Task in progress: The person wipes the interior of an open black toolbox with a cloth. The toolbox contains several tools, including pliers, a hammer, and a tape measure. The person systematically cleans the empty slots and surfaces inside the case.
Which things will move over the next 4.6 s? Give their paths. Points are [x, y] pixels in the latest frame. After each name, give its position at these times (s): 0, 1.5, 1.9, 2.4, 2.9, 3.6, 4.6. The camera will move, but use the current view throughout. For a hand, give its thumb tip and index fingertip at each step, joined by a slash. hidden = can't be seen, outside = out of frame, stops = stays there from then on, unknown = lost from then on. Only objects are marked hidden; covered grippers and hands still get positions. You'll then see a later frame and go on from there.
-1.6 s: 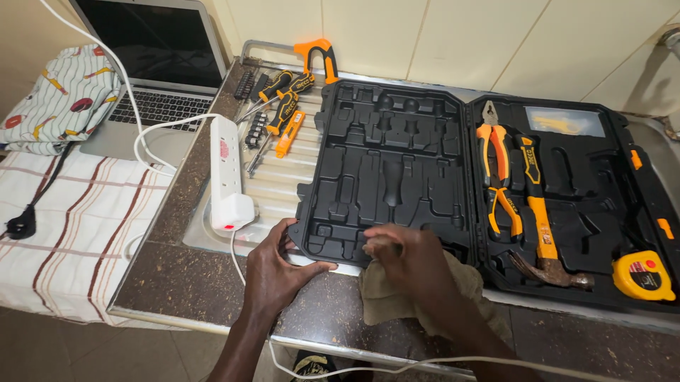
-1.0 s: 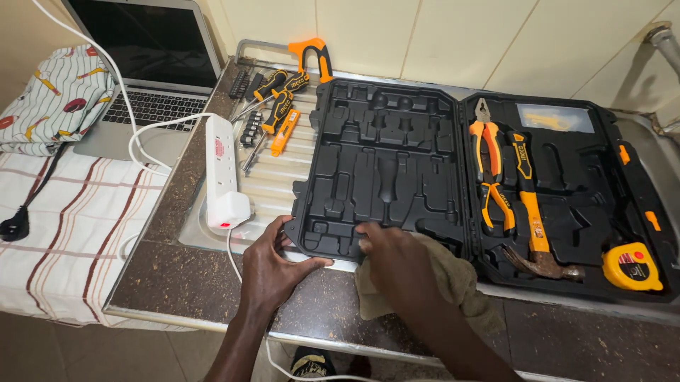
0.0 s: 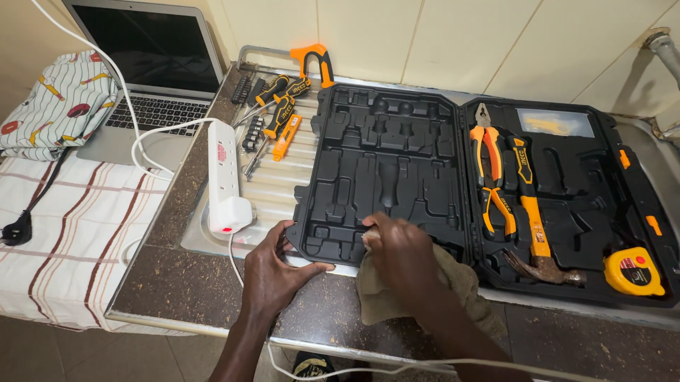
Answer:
olive-green cloth: [430, 286] [430, 284] [433, 287] [406, 295] [440, 284] [424, 290] [419, 294]
right hand: [368, 230]/[365, 225] [368, 246]/[364, 239] [370, 255]/[366, 241] [389, 260]/[386, 248] [375, 248]/[366, 251] [416, 273]/[410, 252] [390, 275]/[413, 246]

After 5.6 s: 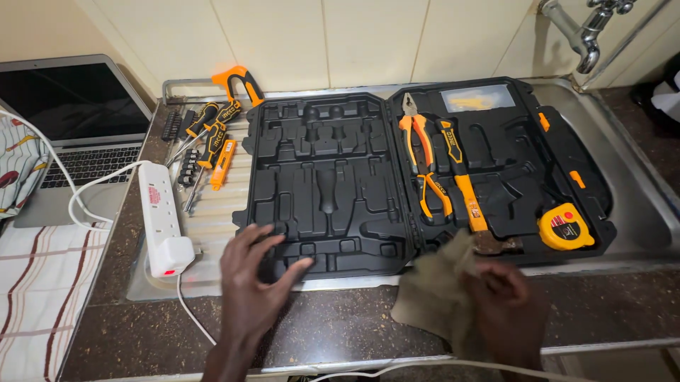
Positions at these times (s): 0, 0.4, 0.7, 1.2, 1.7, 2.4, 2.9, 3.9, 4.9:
olive-green cloth: [438, 292] [426, 292] [430, 292] [447, 293] [421, 295] [423, 292] [433, 292] [416, 288] [413, 286]
left hand: [308, 267]/[284, 236] [340, 260]/[321, 235] [344, 259]/[322, 237] [346, 261]/[323, 237] [345, 261]/[323, 237] [348, 260]/[318, 227] [347, 261]/[317, 229] [345, 261]/[315, 233] [345, 263]/[316, 236]
right hand: [466, 276]/[472, 267] [374, 294]/[388, 245] [366, 286]/[396, 250] [361, 284]/[390, 254] [371, 276]/[377, 252] [386, 244]/[380, 228] [363, 220]/[367, 226] [371, 212]/[379, 213] [384, 230]/[396, 220]

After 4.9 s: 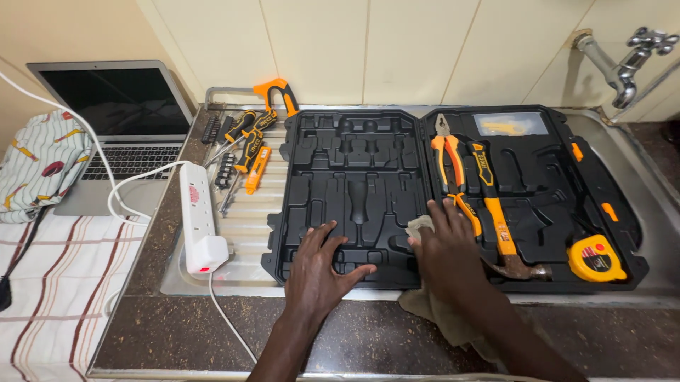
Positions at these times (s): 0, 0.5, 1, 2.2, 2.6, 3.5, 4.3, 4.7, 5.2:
olive-green cloth: [438, 299] [447, 276] [442, 298] [435, 292] [431, 277] [452, 289] [434, 289] [418, 289] [407, 289]
left hand: [374, 269]/[346, 241] [374, 268]/[347, 241] [373, 267]/[347, 241] [376, 269]/[349, 241] [375, 267]/[348, 241] [359, 264]/[350, 240] [318, 259]/[299, 216] [320, 263]/[292, 208] [317, 267]/[288, 204]
right hand: [412, 241]/[423, 232] [482, 208]/[473, 202] [406, 243]/[421, 230] [402, 210]/[407, 225] [398, 193]/[392, 190] [362, 231]/[358, 222] [356, 234]/[357, 227] [355, 238]/[362, 218] [333, 235]/[342, 219]

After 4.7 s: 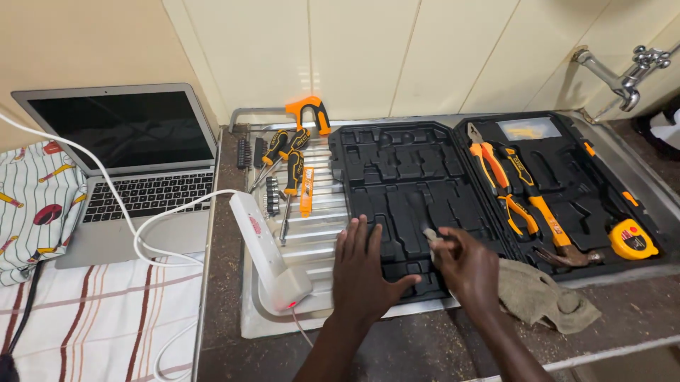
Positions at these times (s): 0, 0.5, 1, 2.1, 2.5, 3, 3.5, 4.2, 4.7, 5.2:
olive-green cloth: [523, 289] [518, 290] [501, 277] [496, 254] [480, 260] [471, 254] [472, 263] [477, 264] [469, 264] [479, 264]
left hand: [421, 277]/[379, 226] [423, 283]/[381, 223] [418, 278]/[373, 221] [380, 245]/[347, 225] [364, 242]/[346, 227] [357, 243]/[344, 226] [363, 254]/[344, 230] [366, 256]/[348, 232] stops
right hand: [440, 248]/[442, 228] [422, 249]/[427, 231] [410, 212]/[414, 199] [401, 222]/[386, 212] [380, 249]/[373, 257] [370, 227]/[363, 229] [371, 228]/[368, 225] [388, 232]/[378, 225] [381, 226]/[382, 223] [382, 224]/[388, 225]

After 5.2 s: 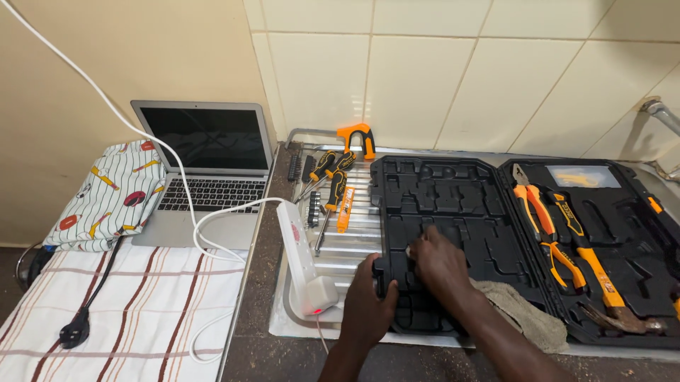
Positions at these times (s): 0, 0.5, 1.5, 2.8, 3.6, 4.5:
olive-green cloth: [510, 310] [505, 306] [497, 303] [498, 299] [501, 295] [469, 299]
right hand: [412, 253]/[418, 255] [413, 243]/[406, 229] [419, 249]/[410, 231] [432, 284]/[418, 254] [436, 246]/[432, 233] [434, 239]/[435, 229]

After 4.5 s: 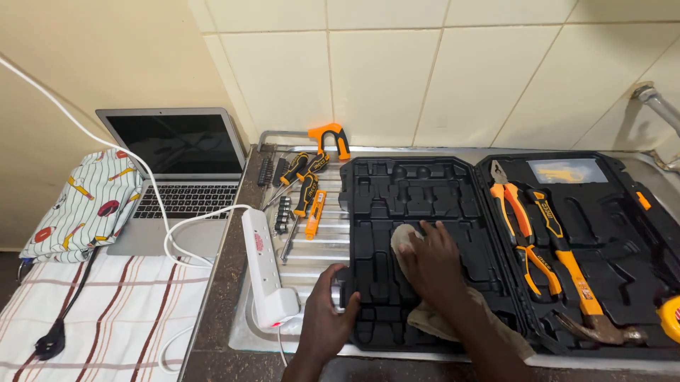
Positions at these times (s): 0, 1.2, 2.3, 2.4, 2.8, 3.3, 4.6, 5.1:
right hand: [404, 247]/[409, 234] [419, 249]/[413, 239] [417, 250]/[418, 272] [433, 262]/[426, 257] [414, 249]/[410, 236] [407, 239]/[409, 221] [416, 270]/[424, 265] [436, 272]/[433, 261]

